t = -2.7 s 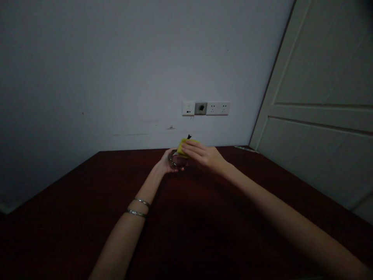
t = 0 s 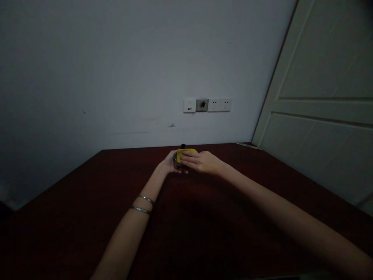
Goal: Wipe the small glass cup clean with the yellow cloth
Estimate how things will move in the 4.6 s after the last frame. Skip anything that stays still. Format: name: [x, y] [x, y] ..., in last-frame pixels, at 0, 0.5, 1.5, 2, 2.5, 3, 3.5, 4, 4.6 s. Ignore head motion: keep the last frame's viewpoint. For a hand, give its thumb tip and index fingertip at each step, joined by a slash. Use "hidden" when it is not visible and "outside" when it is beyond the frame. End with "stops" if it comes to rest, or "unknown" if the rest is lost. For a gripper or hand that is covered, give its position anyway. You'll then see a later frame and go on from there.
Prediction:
yellow cloth with black trim: [186, 155] [186, 159] [188, 163] [200, 139] [183, 153] [183, 161] [181, 156] [182, 155] [186, 158]
right hand: [190, 164]/[181, 162] [189, 167]/[179, 164] [188, 164]/[180, 158] [205, 142]/[199, 131] [193, 165]/[181, 160] [191, 173]/[181, 171] [184, 167]/[179, 162] [186, 165]/[182, 163] [190, 158]/[187, 155]

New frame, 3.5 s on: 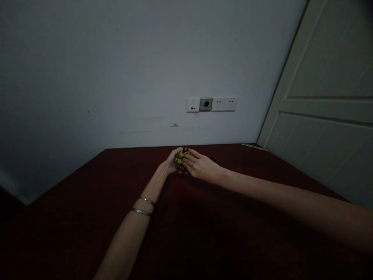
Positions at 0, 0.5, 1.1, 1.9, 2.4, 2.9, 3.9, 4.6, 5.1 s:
small clear glass cup: [181, 161] [184, 155] [183, 155] [182, 165] [186, 163] [186, 157] [187, 145] [188, 149] [186, 149]
yellow cloth with black trim: [184, 157] [185, 156] [189, 159] [188, 160] [190, 161] [193, 165] [202, 136] [187, 139] [187, 143]
left hand: [184, 149]/[187, 158] [183, 145]/[190, 148] [181, 144]/[190, 148] [188, 154]/[191, 165] [190, 152]/[191, 161] unknown
right hand: [187, 168]/[182, 163] [189, 167]/[184, 164] [194, 159]/[190, 157] [192, 173]/[184, 172] [191, 173]/[186, 171] [196, 163]/[188, 163] [205, 143]/[195, 125] [198, 147]/[183, 133] [204, 152]/[180, 145]

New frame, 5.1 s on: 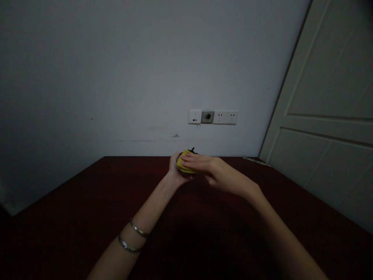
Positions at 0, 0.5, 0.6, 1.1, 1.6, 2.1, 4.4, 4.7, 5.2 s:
small clear glass cup: [185, 165] [190, 167] [191, 167] [193, 168] [192, 167] [189, 162] [184, 166] [184, 165] [192, 169]
yellow cloth with black trim: [186, 162] [197, 167] [203, 156] [190, 147] [200, 150] [201, 153] [192, 164] [193, 173] [195, 153]
right hand: [203, 172]/[178, 164] [215, 169]/[190, 162] [216, 162]/[196, 151] [201, 164]/[184, 155] [218, 166]/[191, 154] [215, 166]/[190, 156] [201, 174]/[188, 174] [204, 180]/[182, 174] [204, 161]/[191, 145]

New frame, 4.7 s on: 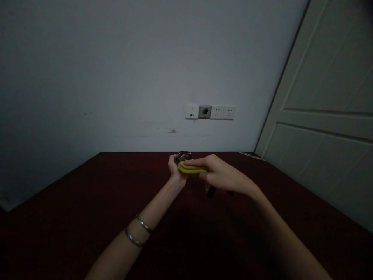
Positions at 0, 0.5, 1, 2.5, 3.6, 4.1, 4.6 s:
small clear glass cup: [183, 160] [191, 165] [186, 167] [191, 167] hidden hidden [186, 165]
yellow cloth with black trim: [192, 169] [194, 148] [184, 162] [195, 154] [191, 163] [189, 153] [188, 162]
left hand: [178, 155]/[185, 156] [185, 155]/[195, 157] [183, 155]/[189, 158] [190, 157]/[200, 164] unknown
right hand: [203, 175]/[182, 170] [203, 156]/[190, 141] [198, 172]/[175, 163] [206, 164]/[188, 160] [202, 178]/[186, 168] [199, 162]/[186, 150] [203, 172]/[178, 168]

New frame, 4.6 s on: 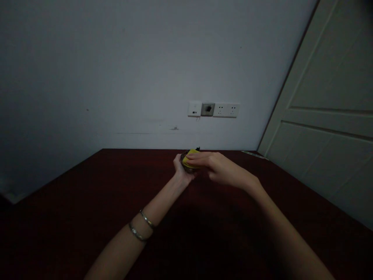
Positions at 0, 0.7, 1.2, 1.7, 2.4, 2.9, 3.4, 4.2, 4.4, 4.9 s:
yellow cloth with black trim: [191, 159] [208, 145] [200, 153] [194, 159] [206, 145] [190, 150] [183, 158] [213, 145] [214, 143] [217, 154]
left hand: [183, 154]/[191, 154] [192, 155]/[202, 160] [190, 154]/[199, 158] unknown
right hand: [206, 169]/[181, 165] [223, 154]/[202, 143] [212, 163]/[192, 158] [207, 169]/[191, 166] [211, 150]/[201, 133] [194, 155]/[188, 145] [190, 164]/[180, 154] [212, 141]/[207, 136] [213, 139]/[209, 135] [221, 146]/[214, 143]

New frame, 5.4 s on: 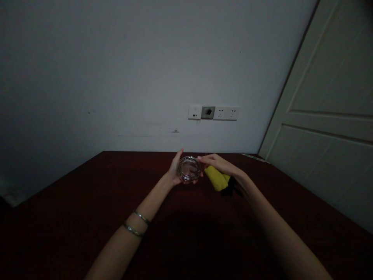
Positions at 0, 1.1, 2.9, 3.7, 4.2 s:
small clear glass cup: [189, 169] [195, 156] hidden [193, 155] [194, 157]
yellow cloth with black trim: [219, 179] [210, 170] [196, 144] [208, 144] [204, 148]
left hand: [186, 150]/[202, 165] [183, 152]/[197, 157] [185, 137]/[200, 140] [186, 142]/[199, 157] [186, 144]/[197, 159]
right hand: [198, 159]/[196, 169] [198, 153]/[204, 160] [193, 160]/[191, 138] [202, 140]/[199, 131] [195, 141]/[192, 134]

